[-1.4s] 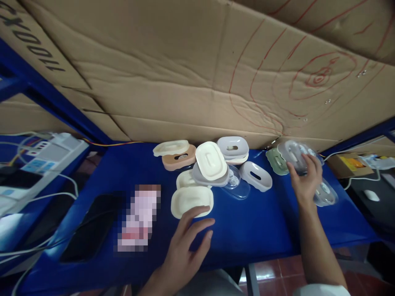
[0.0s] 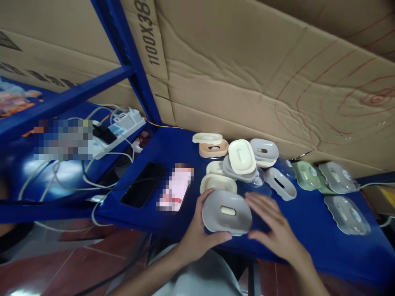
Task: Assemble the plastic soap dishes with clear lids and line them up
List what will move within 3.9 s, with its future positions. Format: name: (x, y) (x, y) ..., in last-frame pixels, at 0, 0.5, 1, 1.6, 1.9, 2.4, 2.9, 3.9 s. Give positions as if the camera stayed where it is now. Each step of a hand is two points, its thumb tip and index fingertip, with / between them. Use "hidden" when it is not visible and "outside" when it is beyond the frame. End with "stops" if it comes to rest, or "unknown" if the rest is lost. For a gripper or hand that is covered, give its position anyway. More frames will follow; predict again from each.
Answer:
cream soap dish base: (207, 138) (207, 138) (207, 138) (207, 138) (207, 138) (191, 137) (184, 143) (185, 143)
grey slotted soap dish tray: (226, 213) (227, 186) (214, 138) stops
cream soap dish base: hidden (211, 214) (201, 202) (243, 145) (235, 139) (234, 142) (234, 141) (236, 147)
left hand: (230, 236)/(212, 191) (214, 226)/(196, 189) (204, 216)/(185, 183) (186, 186)/(173, 161) (163, 154)/(158, 138) (182, 149)/(185, 143) (185, 153)/(183, 152) (168, 164)/(167, 159)
right hand: (251, 225)/(249, 198) (235, 207)/(229, 192) (223, 191)/(219, 172) (254, 158)/(244, 148) (243, 147)/(235, 139) (232, 150)/(231, 139) (227, 158)/(229, 144) unknown

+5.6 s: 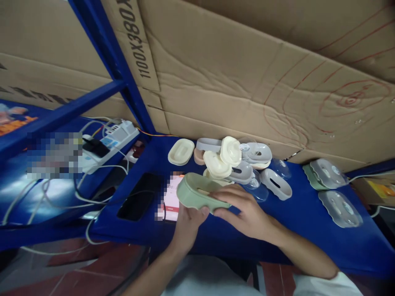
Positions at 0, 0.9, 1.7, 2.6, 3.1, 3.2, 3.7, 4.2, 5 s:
green slotted soap dish tray: (202, 192) (220, 138) stops
cream soap dish base: hidden (186, 186) (221, 191) (299, 166) stops
grey slotted soap dish tray: (340, 209) (340, 209) (340, 209) (336, 203) (265, 233) (259, 226) (239, 231) (239, 217) (275, 175)
clear plastic lid: (343, 207) (343, 207) (343, 207) (338, 201) (277, 231) (271, 225) (284, 165) (287, 163) (287, 163)
cream soap dish base: hidden hidden hidden hidden hidden hidden hidden (230, 213) (243, 215)
right hand: (218, 214)/(211, 195) (223, 144)/(218, 138) (238, 207)/(228, 198) (327, 202)/(344, 196) (268, 260)/(275, 227) (266, 259)/(266, 224) (283, 174)/(292, 164) (242, 245)/(239, 223) (271, 210)/(267, 192)

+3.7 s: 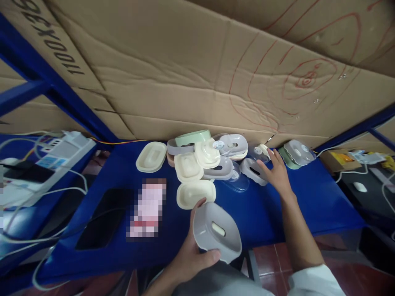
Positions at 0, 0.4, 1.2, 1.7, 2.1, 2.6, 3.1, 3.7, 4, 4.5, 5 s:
grey slotted soap dish tray: (217, 231) (214, 219) (249, 166) stops
cream soap dish base: hidden (200, 221) (216, 218) (225, 202) (255, 150) stops
grey slotted soap dish tray: (299, 152) (299, 152) (299, 152) (299, 152) (299, 152) (299, 152) (216, 210) (201, 213) (199, 219) (217, 207) (232, 199)
clear plastic lid: (301, 150) (301, 150) (301, 150) (301, 150) (301, 150) (300, 149) (224, 212) (286, 155) (271, 151) hidden hidden
left hand: (216, 251)/(205, 201) (224, 240)/(203, 191) (224, 237)/(202, 196) (227, 235)/(198, 190) (213, 220)/(213, 204) (216, 219)/(221, 217) (225, 231)/(202, 189) (204, 232)/(185, 195) (204, 239)/(181, 201) (225, 236)/(208, 193) (206, 241)/(184, 206)
right hand: (259, 161)/(266, 150) (221, 246)/(216, 223) (250, 200)/(244, 183) (246, 223)/(239, 217) (263, 155)/(260, 150) (294, 156)/(309, 148) (241, 230)/(232, 204) (282, 159)/(288, 147) (270, 153)/(267, 147) (219, 259)/(214, 222) (239, 221)/(233, 209)

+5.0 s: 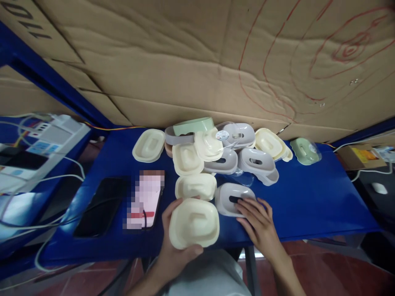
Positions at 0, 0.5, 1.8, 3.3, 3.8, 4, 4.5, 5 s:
cream soap dish base: (196, 187) (196, 187) (196, 187) (196, 187) (182, 227) hidden hidden hidden
grey slotted soap dish tray: (235, 200) (243, 200) stops
cream soap dish base: (194, 224) (233, 215) (275, 219) stops
green slotted soap dish tray: (305, 151) (305, 151) (305, 151) (265, 190) (188, 229) (179, 228) (187, 228) (190, 224)
clear plastic lid: (307, 149) (307, 149) (317, 167) (287, 184) stops
left hand: (203, 245)/(182, 203) (222, 277)/(200, 205) (217, 242)/(228, 239) (194, 217)/(202, 206) (188, 234)/(185, 214) (188, 234)/(193, 220) (189, 230)/(195, 218) (188, 230)/(195, 222)
right hand: (241, 219)/(234, 206) (231, 243)/(226, 231) (308, 178)/(319, 172) (275, 215)/(268, 202) (218, 235)/(205, 227) (207, 234)/(199, 224) (251, 176)/(244, 164) (229, 149)/(223, 128)

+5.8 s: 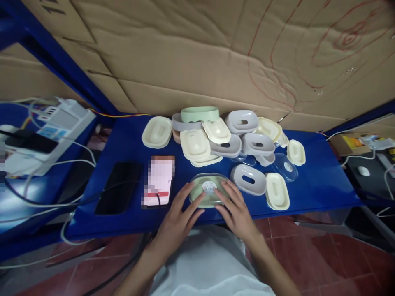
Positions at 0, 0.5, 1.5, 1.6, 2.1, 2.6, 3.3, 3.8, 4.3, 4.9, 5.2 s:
clear plastic lid: (209, 188) (210, 191) (210, 200) (215, 203) (333, 173) (320, 165) stops
grey slotted soap dish tray: (248, 180) (248, 180) (248, 180) (248, 180) (250, 179) (230, 180) (212, 184) (216, 179) (217, 179) (223, 184) (219, 187)
cream soap dish base: (277, 191) (277, 191) (277, 191) (277, 191) (277, 191) (279, 189) (261, 182) (261, 182) (262, 181) (221, 195) (218, 191)
green slotted soap dish tray: (209, 192) (209, 193) (210, 203) (214, 206) (329, 175) (318, 167) stops
left hand: (200, 209)/(206, 193) (199, 207)/(205, 194) (200, 218)/(202, 198) (204, 223)/(204, 198) (237, 206)/(253, 191) (223, 190)/(226, 188) (206, 199)/(213, 189) (208, 196)/(213, 189) (206, 197)/(212, 190) (214, 204)/(219, 195) (208, 204)/(214, 196)
right hand: (218, 206)/(215, 189) (221, 207)/(215, 195) (220, 213)/(215, 196) (224, 216)/(222, 201) (319, 180)/(342, 177) (279, 196)/(283, 185) (279, 172)/(285, 162) (281, 179)/(290, 170) (264, 191)/(264, 180) (232, 207)/(232, 188) (231, 204)/(224, 192)

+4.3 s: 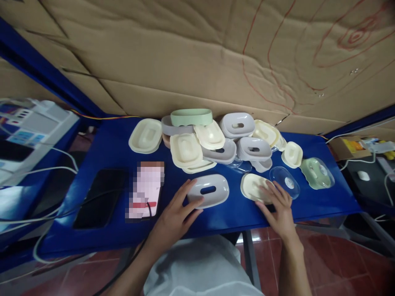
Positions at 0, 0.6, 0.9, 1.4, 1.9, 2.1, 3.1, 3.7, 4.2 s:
cream soap dish base: (209, 135) (209, 135) (209, 135) (209, 135) (209, 135) (209, 135) (209, 135) (209, 135) (239, 157)
grey slotted soap dish tray: (254, 149) (254, 149) (254, 149) (254, 149) (254, 149) (254, 149) (254, 152) (208, 200) (203, 198)
grey slotted soap dish tray: (208, 191) (215, 197) (211, 199) (214, 198) (210, 200) (210, 200) (303, 182) stops
cream soap dish base: (257, 188) (214, 205) (211, 201) hidden hidden hidden hidden hidden hidden
clear plastic lid: (285, 182) (285, 182) (285, 182) (265, 189) (210, 197) (210, 198) (306, 179) stops
left hand: (197, 209)/(204, 201) (205, 217)/(211, 208) (199, 217)/(206, 208) (204, 214)/(207, 193) (205, 217)/(201, 185) (205, 218)/(201, 184) (203, 213)/(210, 199) (194, 218)/(201, 209) (184, 219)/(190, 209)
right hand: (259, 201)/(259, 189) (225, 219)/(225, 199) (224, 215)/(216, 203) (262, 200)/(270, 183) (214, 219)/(210, 198) (212, 219)/(208, 199) (259, 168)/(256, 160) (221, 188)/(218, 174) (251, 180)/(244, 168)

